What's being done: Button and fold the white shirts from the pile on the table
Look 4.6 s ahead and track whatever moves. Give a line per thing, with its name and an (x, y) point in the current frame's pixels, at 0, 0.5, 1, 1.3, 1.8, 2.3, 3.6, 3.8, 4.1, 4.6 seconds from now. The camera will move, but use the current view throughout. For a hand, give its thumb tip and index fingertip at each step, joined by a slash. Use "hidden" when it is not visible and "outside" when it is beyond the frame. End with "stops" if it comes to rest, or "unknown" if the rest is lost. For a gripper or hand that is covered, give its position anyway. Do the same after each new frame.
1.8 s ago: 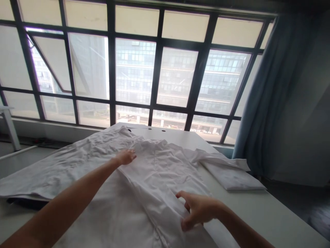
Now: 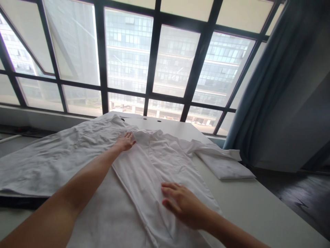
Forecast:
white long-sleeved shirt: (147, 183) (150, 178) (149, 172) (147, 176) (145, 182) (146, 192) stops
left hand: (135, 142)/(133, 135) (139, 154)/(138, 147) (137, 156)/(137, 149) (137, 156)/(137, 150) (136, 156)/(136, 153) (127, 187)/(122, 186) (113, 179)/(116, 180) (111, 204)/(102, 213) (114, 206)/(119, 203) (131, 190)/(132, 179)
right hand: (160, 200)/(158, 191) (197, 140)/(198, 141) (194, 132)/(194, 133) (181, 144)/(179, 140) (186, 159)/(194, 165) (180, 168)/(175, 159) (184, 163)/(183, 165) (186, 164)/(184, 164) (187, 162)/(184, 162) (171, 190)/(165, 176)

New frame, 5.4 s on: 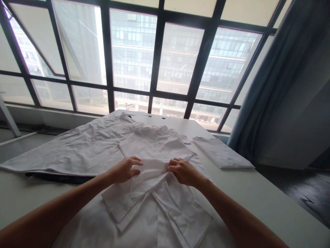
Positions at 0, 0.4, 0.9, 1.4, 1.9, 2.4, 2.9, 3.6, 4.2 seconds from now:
white long-sleeved shirt: (156, 176) (156, 176) (156, 176) (155, 177) (157, 171) (157, 166) (156, 167) (158, 169) (158, 171)
left hand: (140, 171)/(144, 164) (140, 178)/(141, 172) (133, 193)/(142, 181) outside/(143, 202) (143, 151)/(143, 149) (140, 145)/(140, 143) (143, 138)/(142, 132) (166, 202)/(175, 181) (165, 204)/(174, 177)
right hand: (173, 171)/(170, 175) (179, 170)/(174, 172) (189, 155)/(186, 154) (195, 156)/(194, 159) (178, 138)/(180, 139) (182, 134)/(183, 135) (174, 138)/(176, 137) (169, 159)/(170, 152) (183, 149)/(187, 146)

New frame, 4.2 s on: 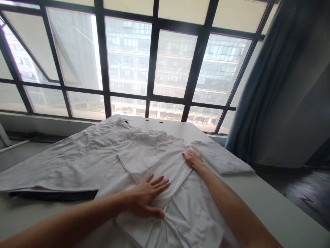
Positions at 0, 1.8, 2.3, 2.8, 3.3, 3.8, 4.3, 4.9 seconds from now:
white long-sleeved shirt: (157, 180) (157, 184) (170, 186) (165, 188) (157, 186) (159, 189) (156, 192) (156, 172)
left hand: (165, 222)/(173, 188) (113, 180)/(107, 177) (153, 195)/(152, 195) (158, 200)/(153, 198) (153, 220)/(163, 190) (153, 233)/(163, 193) (160, 194)/(163, 184) (165, 199)/(169, 178)
right hand: (182, 154)/(186, 151) (203, 178)/(202, 178) (201, 178)/(200, 176) unknown

